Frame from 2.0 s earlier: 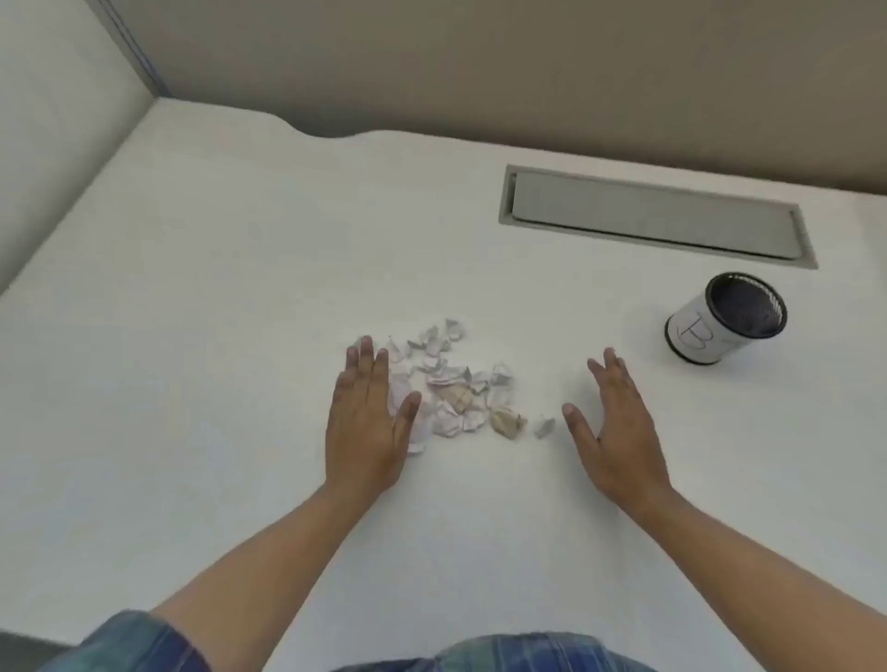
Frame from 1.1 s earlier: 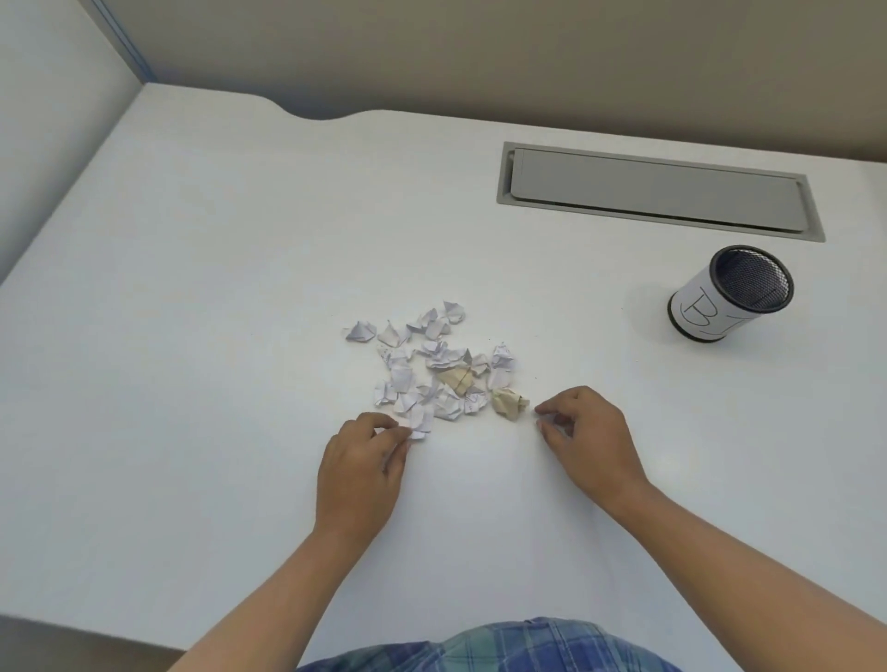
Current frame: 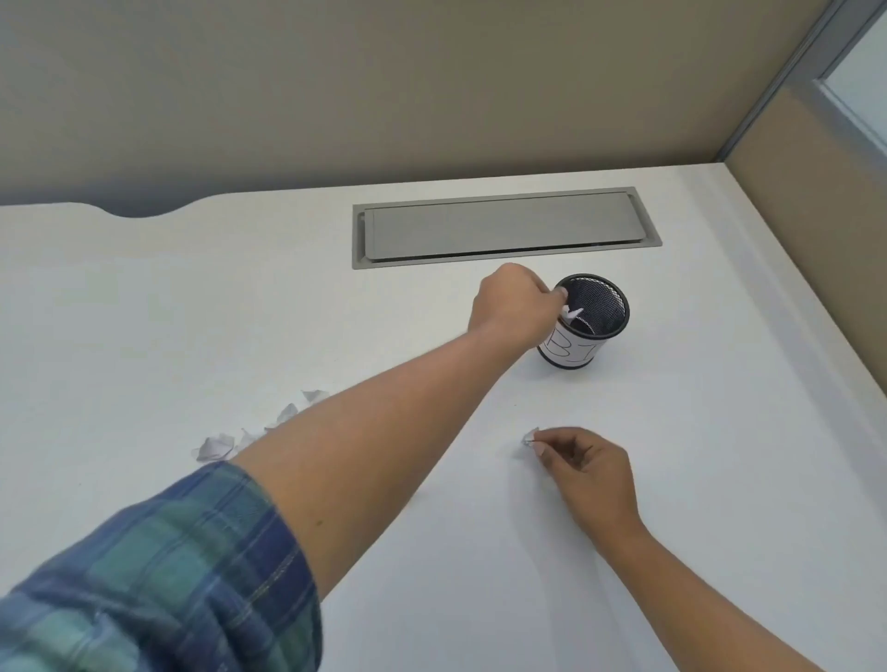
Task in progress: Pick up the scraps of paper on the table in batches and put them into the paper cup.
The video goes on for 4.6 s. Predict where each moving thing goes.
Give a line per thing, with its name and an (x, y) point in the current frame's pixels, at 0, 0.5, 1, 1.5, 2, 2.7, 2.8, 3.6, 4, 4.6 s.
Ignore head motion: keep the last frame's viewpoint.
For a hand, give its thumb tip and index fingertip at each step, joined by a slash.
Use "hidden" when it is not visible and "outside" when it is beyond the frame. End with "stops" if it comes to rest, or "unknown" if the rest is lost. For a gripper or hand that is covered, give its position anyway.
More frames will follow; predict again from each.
small white paper scrap: (531, 438) (595, 296) hidden hidden hidden hidden hidden hidden hidden hidden
tan paper scrap: (389, 490) (389, 490) (389, 490) (384, 487) (398, 497) (490, 473) (496, 474) (597, 376) (639, 311) (592, 326)
white paper scrap: (324, 508) (324, 508) (324, 508) (324, 508) (325, 507) (330, 508) (333, 506) (547, 353) (584, 310) hidden
left hand: (560, 293)/(550, 316) (365, 410)/(369, 423) (327, 525)/(318, 510) (341, 527)/(311, 509) (322, 512)/(312, 498) (347, 510)/(322, 497) (344, 506)/(325, 497) (540, 343)/(538, 350) (582, 296)/(580, 306) (460, 403)/(455, 414)
right hand: (537, 448)/(533, 442) (600, 302)/(594, 297) (458, 410)/(456, 408) (379, 490)/(399, 463) (391, 493)/(410, 498) (493, 480)/(504, 487) (501, 480)/(509, 485) (589, 372)/(606, 388) (635, 312)/(662, 315) (620, 302)/(616, 303)

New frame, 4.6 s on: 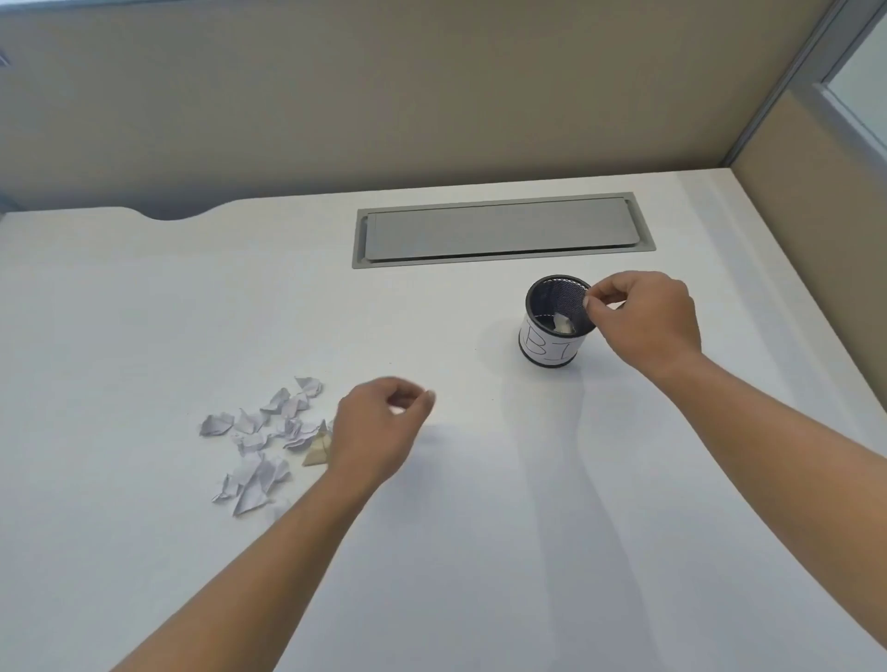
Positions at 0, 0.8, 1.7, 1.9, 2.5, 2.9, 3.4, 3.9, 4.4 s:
white paper scrap: (281, 510) (281, 510) (282, 528) (282, 532) (454, 384) (547, 312) hidden hidden hidden
white paper scrap: (349, 469) (349, 469) (358, 470) (365, 479) (475, 426) (577, 343) (580, 303) (545, 321) hidden
left hand: (429, 391)/(425, 402) (289, 521)/(272, 495) (285, 535)/(292, 527) (290, 531)/(293, 528) (447, 384)/(423, 363) (537, 302)/(518, 284) (530, 308)/(507, 288) (434, 412)/(418, 395) (278, 489)/(266, 483)
right hand: (590, 302)/(586, 303) (420, 459)/(419, 464) (349, 522)/(348, 465) (361, 507)/(362, 493) (476, 428)/(477, 435) (579, 342)/(593, 355) (583, 307)/(593, 310) (561, 329)/(554, 328) (443, 459)/(435, 446)

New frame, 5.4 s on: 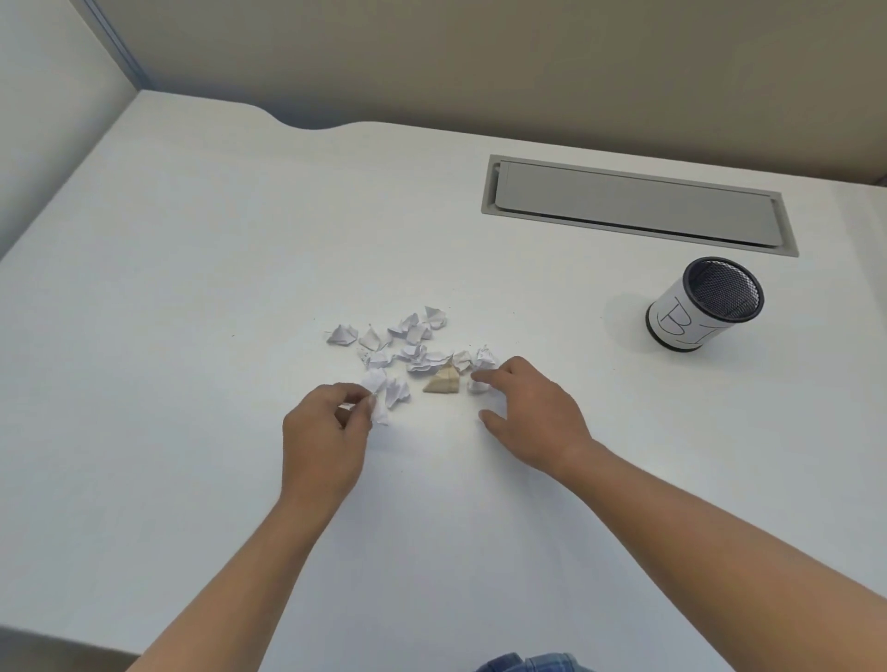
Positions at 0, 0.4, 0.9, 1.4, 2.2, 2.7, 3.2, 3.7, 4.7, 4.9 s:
white paper scrap: (380, 406) (412, 369) (432, 363) (436, 363) (689, 286) (712, 289) hidden hidden hidden hidden
white paper scrap: (478, 384) (478, 400) (504, 418) (536, 432) (709, 334) (768, 296) (720, 303) hidden hidden hidden
left hand: (368, 398)/(372, 401) (397, 378)/(385, 374) (431, 375)/(423, 353) (423, 363)/(428, 361) (676, 279)/(678, 286) (704, 275)/(701, 281) (660, 295)/(650, 298) (481, 393)/(476, 391) (344, 403)/(344, 400) (337, 400)/(341, 411)
right hand: (484, 408)/(474, 375) (482, 408)/(485, 394) (517, 422)/(517, 416) (545, 436)/(540, 435) (711, 342)/(717, 345) (770, 306)/(790, 306) (755, 296)/(752, 295) (656, 344)/(657, 342) (500, 404)/(495, 406) (466, 406)/(461, 405)

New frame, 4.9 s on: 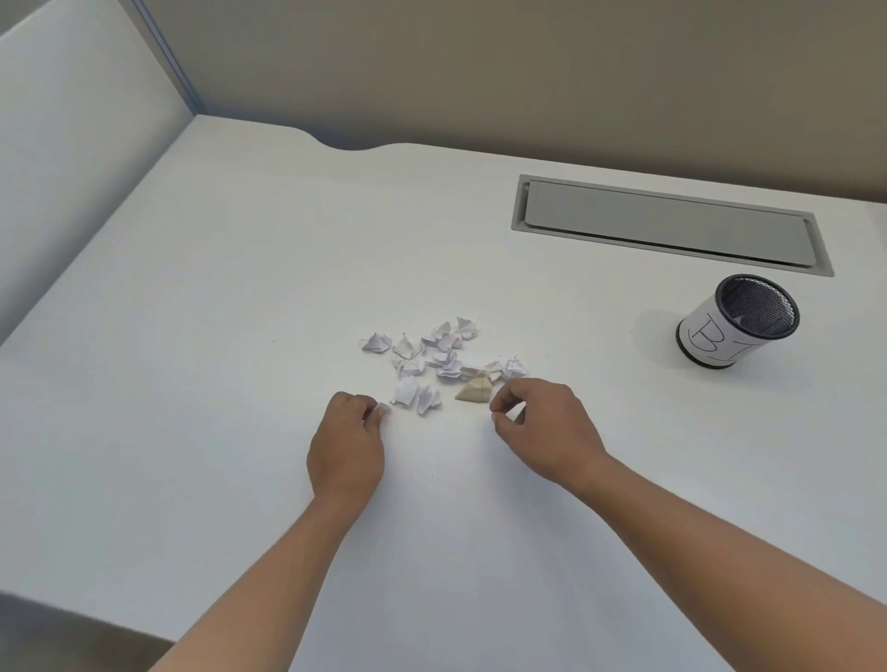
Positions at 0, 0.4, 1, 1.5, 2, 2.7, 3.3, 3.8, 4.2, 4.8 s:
white paper scrap: (383, 409) (379, 406) (386, 401) (464, 373) (676, 312) hidden hidden hidden hidden hidden
white paper scrap: (428, 400) (423, 401) (454, 433) (504, 420) (646, 401) (791, 331) hidden hidden hidden hidden
white paper scrap: (406, 392) (406, 392) (406, 392) (406, 392) (406, 392) (406, 392) (406, 392) (406, 392) (409, 395) (423, 384)
left hand: (372, 405)/(376, 415) (372, 403)/(375, 413) (382, 398)/(383, 404) (462, 374)/(463, 378) (682, 309)/(677, 307) (751, 276)/(733, 284) (583, 343)/(576, 344) (432, 405)/(417, 390) (417, 399)/(405, 389) (412, 390)/(417, 389)
right hand: (499, 414)/(494, 413) (443, 447)/(416, 396) (459, 446)/(445, 430) (515, 427)/(500, 400) (655, 407)/(645, 397) (799, 328)/(805, 333) (792, 307)/(784, 300) (634, 382)/(634, 380) (558, 411)/(554, 412) (516, 431)/(507, 371)

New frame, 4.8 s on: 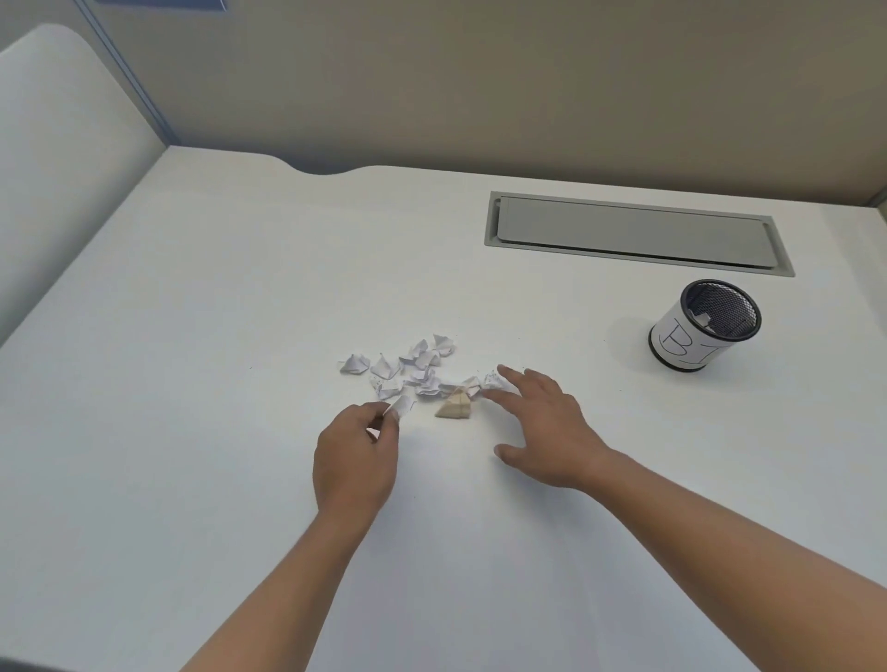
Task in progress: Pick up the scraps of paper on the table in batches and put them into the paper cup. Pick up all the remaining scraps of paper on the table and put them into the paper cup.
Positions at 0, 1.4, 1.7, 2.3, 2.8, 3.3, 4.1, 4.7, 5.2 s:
white paper scrap: (401, 403) (644, 322) (715, 304) hidden hidden hidden hidden hidden hidden
white paper scrap: (495, 381) (658, 372) (742, 326) (745, 310) hidden hidden hidden hidden hidden
tan paper scrap: (455, 406) (455, 406) (455, 406) (455, 406) (455, 406) (455, 406) (459, 404) (449, 437) (492, 380)
small white paper scrap: (471, 385) (471, 385) (471, 385) (471, 385) (471, 385) (471, 385) (471, 385) (480, 375) (523, 375)
left hand: (389, 410)/(395, 409) (638, 312)/(631, 321) (695, 296)/(696, 303) (693, 296)/(682, 289) (589, 355)/(583, 350) (443, 412)/(438, 401) (458, 410)/(451, 416) (448, 445)/(408, 464) (498, 383)/(489, 374)
right hand: (495, 445)/(484, 385) (668, 367)/(673, 368) (750, 323)/(770, 321) (756, 301)/(773, 307) (736, 298)/(739, 305) (601, 375)/(605, 379) (508, 403)/(508, 397) (470, 382)/(475, 366) (532, 380)/(522, 375)

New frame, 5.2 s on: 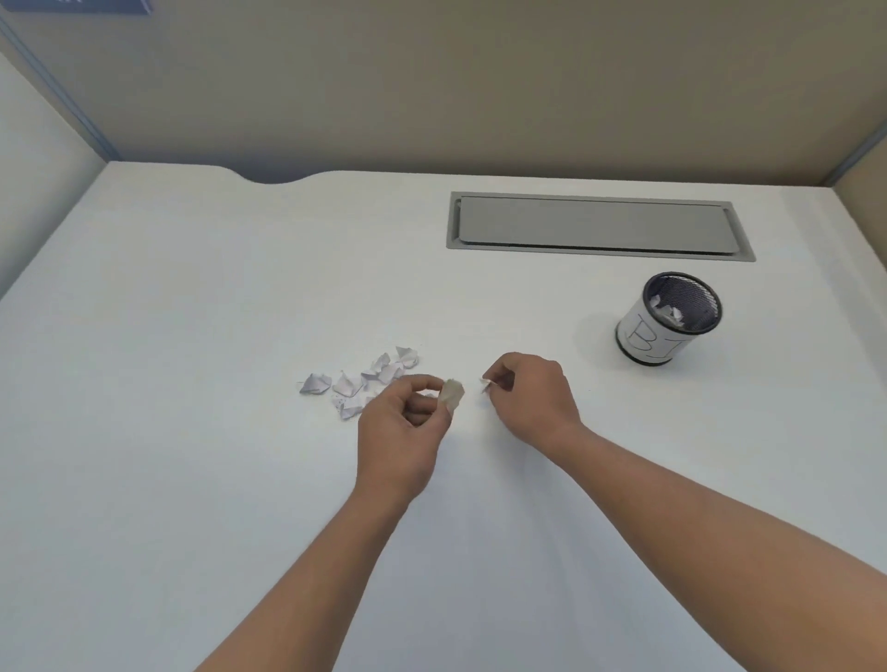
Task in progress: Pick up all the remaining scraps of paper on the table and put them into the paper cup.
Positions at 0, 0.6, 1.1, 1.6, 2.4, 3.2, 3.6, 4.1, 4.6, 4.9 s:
tan paper scrap: (450, 395) (658, 301) hidden hidden hidden hidden hidden hidden hidden hidden
small white paper scrap: (486, 384) (665, 353) (715, 308) hidden hidden hidden hidden hidden hidden hidden
white paper scrap: (392, 402) (392, 402) (392, 402) (392, 402) (392, 402) (395, 398) (399, 394) (527, 326) (679, 293) hidden
narrow white paper scrap: (416, 401) (416, 401) (416, 401) (416, 401) (416, 401) (416, 400) (440, 392) (540, 405) (686, 374) (728, 336)
left hand: (456, 397)/(447, 389) (649, 311)/(644, 302) (648, 293)/(643, 298) (535, 368)/(534, 373) (384, 422)/(382, 404) (376, 411)/(383, 400) (386, 404)/(390, 406) (530, 317)/(522, 333) (669, 285)/(671, 292) (666, 298)/(661, 307)
right hand: (496, 387)/(485, 384) (666, 358)/(666, 351) (714, 313)/(728, 313) (705, 308)/(698, 308) (456, 437)/(451, 427) (453, 421)/(409, 404) (457, 419)/(437, 391) (541, 402)/(543, 395) (687, 380)/(689, 375) (731, 338)/(733, 337)

